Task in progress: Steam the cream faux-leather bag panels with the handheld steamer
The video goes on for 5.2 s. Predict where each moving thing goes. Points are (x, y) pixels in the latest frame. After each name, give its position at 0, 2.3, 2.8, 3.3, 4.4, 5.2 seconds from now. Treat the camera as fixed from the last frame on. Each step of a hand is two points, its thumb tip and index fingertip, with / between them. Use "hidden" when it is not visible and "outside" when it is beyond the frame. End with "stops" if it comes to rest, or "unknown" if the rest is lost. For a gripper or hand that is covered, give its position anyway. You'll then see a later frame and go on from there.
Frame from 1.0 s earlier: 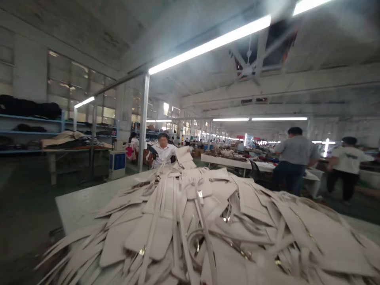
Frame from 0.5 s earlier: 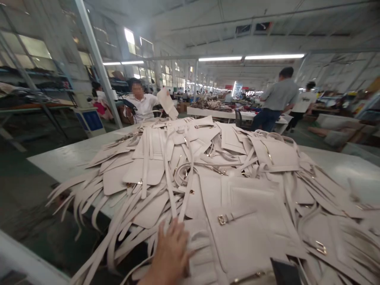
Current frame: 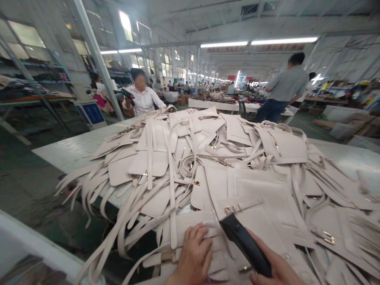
black handheld steamer: (246, 245) hidden (236, 267) outside (281, 248) (273, 238)
cream bag panel with zipper and straps: (224, 249) (210, 215) (214, 213) (208, 217) (214, 238) (204, 240)
left hand: (208, 252)/(214, 246) (196, 187)/(195, 186) (196, 190)/(195, 188) (189, 193)/(187, 191) (194, 212)/(198, 207) (192, 214)/(192, 208)

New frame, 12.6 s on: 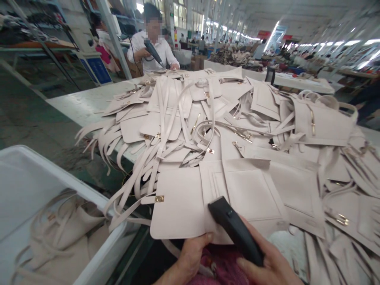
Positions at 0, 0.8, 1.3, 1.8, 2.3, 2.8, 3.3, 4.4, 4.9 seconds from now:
black handheld steamer: (236, 230) (229, 214) (225, 205) (229, 196) (228, 208) (231, 198) (225, 207) (227, 200) (241, 194)
cream bag panel with zipper and straps: (217, 198) (215, 201) (213, 210) (213, 211) (213, 213) (215, 213) (213, 213) (213, 210) (216, 204)
left hand: (215, 235)/(215, 227) (208, 227)/(208, 218) (209, 232)/(209, 221) (211, 231)/(214, 227) (198, 177)/(202, 172) (198, 178)/(202, 178) (199, 178)/(199, 177) (199, 178)/(203, 176) (202, 176)/(203, 177)

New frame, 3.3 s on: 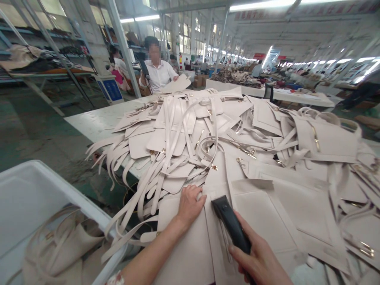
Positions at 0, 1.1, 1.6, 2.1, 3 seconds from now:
black handheld steamer: (233, 230) (234, 221) (249, 216) (275, 208) (294, 228)
cream bag panel with zipper and straps: (220, 236) (219, 232) (223, 225) (221, 223) (238, 222)
left hand: (204, 196)/(204, 194) (204, 195)/(208, 194) (207, 194)/(208, 195) (209, 192)/(208, 196) (251, 185)/(255, 184)
right hand: (234, 245)/(235, 213) (233, 231)/(236, 205) (247, 224)/(251, 200) (269, 202)/(270, 187) (296, 237)/(293, 212)

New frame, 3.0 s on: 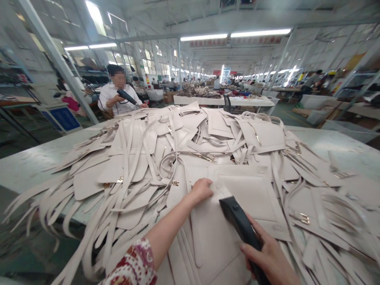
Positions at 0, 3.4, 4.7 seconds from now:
black handheld steamer: (242, 230) outside outside
cream bag panel with zipper and straps: (202, 241) (195, 280) outside
left hand: (211, 195)/(215, 192) (205, 228)/(209, 218) (210, 233)/(214, 229)
right hand: (241, 240)/(243, 213) outside/(257, 263) outside/(246, 266)

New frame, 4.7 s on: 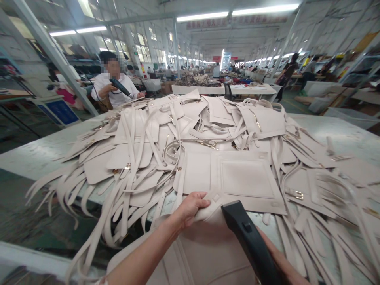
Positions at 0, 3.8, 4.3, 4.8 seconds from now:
black handheld steamer: (251, 241) hidden hidden (239, 233)
cream bag panel with zipper and straps: (190, 253) (187, 260) (187, 263) (183, 252)
left hand: (213, 205)/(217, 202) (211, 202)/(212, 203) (215, 206)/(217, 208) (204, 192)/(207, 192)

